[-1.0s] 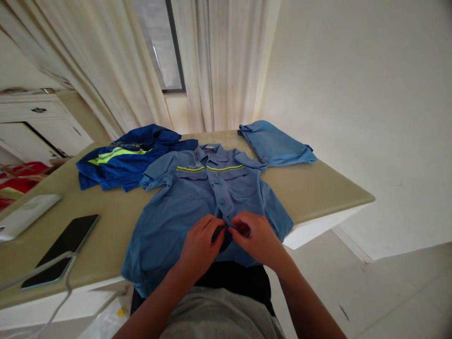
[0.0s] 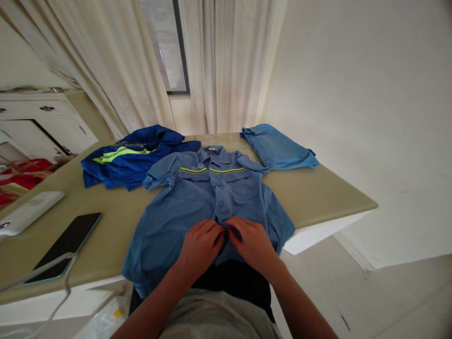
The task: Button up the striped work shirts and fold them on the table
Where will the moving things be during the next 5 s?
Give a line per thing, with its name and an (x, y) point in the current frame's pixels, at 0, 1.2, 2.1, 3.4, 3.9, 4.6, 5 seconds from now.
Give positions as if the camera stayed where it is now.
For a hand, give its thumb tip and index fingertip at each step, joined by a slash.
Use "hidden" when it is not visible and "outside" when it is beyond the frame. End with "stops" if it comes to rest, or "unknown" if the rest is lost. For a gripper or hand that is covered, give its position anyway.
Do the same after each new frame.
left hand: (220, 232)/(223, 235) (218, 229)/(219, 234) (217, 231)/(227, 227) (217, 220)/(214, 218) (219, 224)/(216, 221) (219, 223)/(220, 217) (222, 231)/(224, 225)
right hand: (231, 231)/(223, 228) (226, 232)/(218, 226) (224, 228)/(222, 224) (218, 228)/(215, 228) (220, 229)/(220, 231) (221, 222)/(222, 226) (223, 225)/(227, 229)

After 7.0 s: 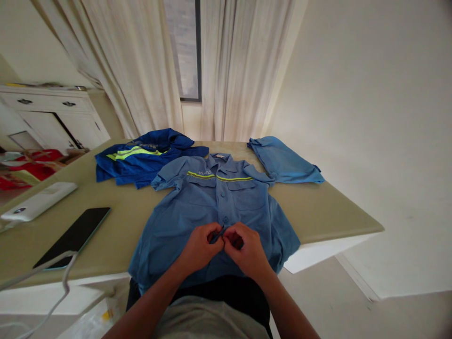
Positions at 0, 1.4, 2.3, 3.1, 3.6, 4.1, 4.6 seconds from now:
light blue striped work shirt: (218, 214) (214, 206) (218, 201) (219, 201) (219, 204) (216, 207) (212, 210)
left hand: (221, 239)/(219, 242) (217, 189)/(215, 178) (214, 240)/(212, 233) (232, 242)/(235, 239) (236, 270)/(238, 269) (175, 235)/(175, 214) (171, 178)/(163, 175)
right hand: (226, 240)/(224, 240) (224, 216)/(222, 197) (239, 237)/(234, 235) (245, 224)/(241, 225) (237, 257)/(240, 262) (245, 231)/(242, 219) (223, 195)/(223, 191)

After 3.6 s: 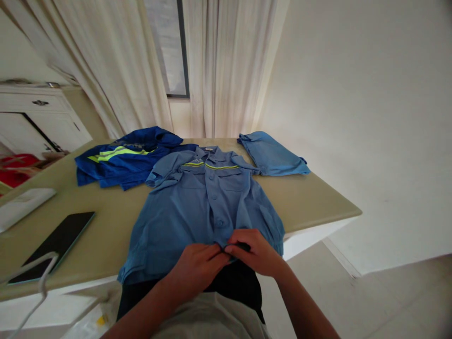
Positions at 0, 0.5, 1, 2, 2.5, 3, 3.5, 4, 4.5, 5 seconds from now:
light blue striped work shirt: (208, 201) (206, 203) (203, 207) (206, 201) (204, 196) (204, 206) stops
left hand: (227, 262)/(229, 262) (166, 234)/(165, 213) (159, 178)/(151, 175) (201, 155)/(199, 150) (206, 149)/(205, 148) (194, 169)/(196, 163) (145, 163)/(128, 158) (134, 162)/(133, 163) (187, 191)/(192, 177) (147, 177)/(153, 174)
right hand: (226, 250)/(230, 254) (235, 224)/(232, 213) (213, 192)/(213, 188) (217, 157)/(219, 151) (223, 153)/(221, 150) (209, 168)/(207, 159) (183, 177)/(186, 167) (188, 174)/(189, 164) (197, 160)/(195, 168) (199, 168)/(196, 171)

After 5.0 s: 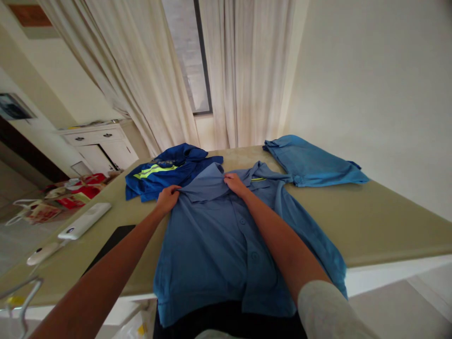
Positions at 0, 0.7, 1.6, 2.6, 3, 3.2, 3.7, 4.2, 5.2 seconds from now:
light blue striped work shirt: (232, 224) (234, 226) (238, 231) (238, 220) (236, 210) (237, 217) stops
left hand: (177, 191)/(182, 188) (184, 204)/(197, 198) (228, 192)/(230, 183) (256, 172)/(261, 168) (239, 180)/(241, 180) (239, 173)/(238, 171) (250, 165)/(251, 164) (251, 169)/(252, 169) (252, 177)/(250, 178)
right hand: (224, 180)/(222, 184) (215, 184)/(220, 189) (265, 177)/(273, 174) (274, 181)/(267, 174) (257, 189)/(252, 183) (246, 200)/(245, 200) (269, 190)/(265, 190) (252, 202)/(250, 198) (288, 172)/(288, 173)

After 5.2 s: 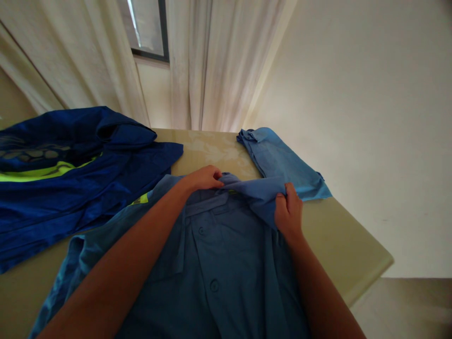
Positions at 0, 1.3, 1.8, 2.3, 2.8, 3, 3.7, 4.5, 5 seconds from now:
light blue striped work shirt: (202, 265) (202, 264) (202, 265) (201, 265) (201, 264) (198, 281) (194, 310) (194, 310) (193, 317)
left hand: (226, 187)/(222, 187) (235, 193)/(232, 184) (231, 182)/(229, 177) (218, 185)/(225, 185) (201, 179)/(200, 175) (190, 204)/(189, 197) outside unknown
right hand: (279, 193)/(277, 194) (247, 209)/(245, 210) (261, 202)/(259, 201) (212, 233)/(215, 211) (221, 208)/(226, 217) (230, 203)/(230, 209) outside/(291, 295) (327, 338)/(332, 308) outside/(322, 317)

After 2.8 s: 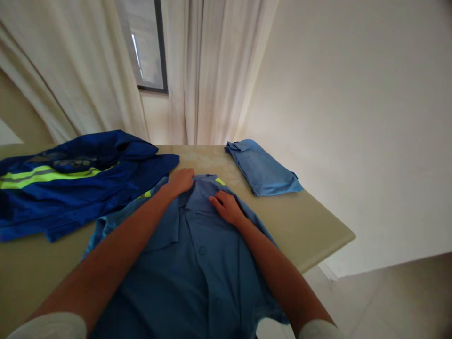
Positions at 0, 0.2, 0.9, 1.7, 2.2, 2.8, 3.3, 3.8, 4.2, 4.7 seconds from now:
light blue striped work shirt: (194, 247) (191, 254) (187, 272) (188, 275) (187, 281) (192, 289) (189, 298) (181, 211) (180, 214) (181, 252)
left hand: (194, 180)/(194, 178) (184, 194)/(184, 190) outside unknown
right hand: (209, 199)/(214, 208) (214, 194)/(216, 201) (264, 282)/(260, 255) (290, 287)/(297, 271) (289, 293)/(291, 279) (301, 288)/(294, 287) (304, 314)/(289, 307) (250, 170)/(242, 173) (243, 207)/(244, 201) (237, 211)/(238, 193)

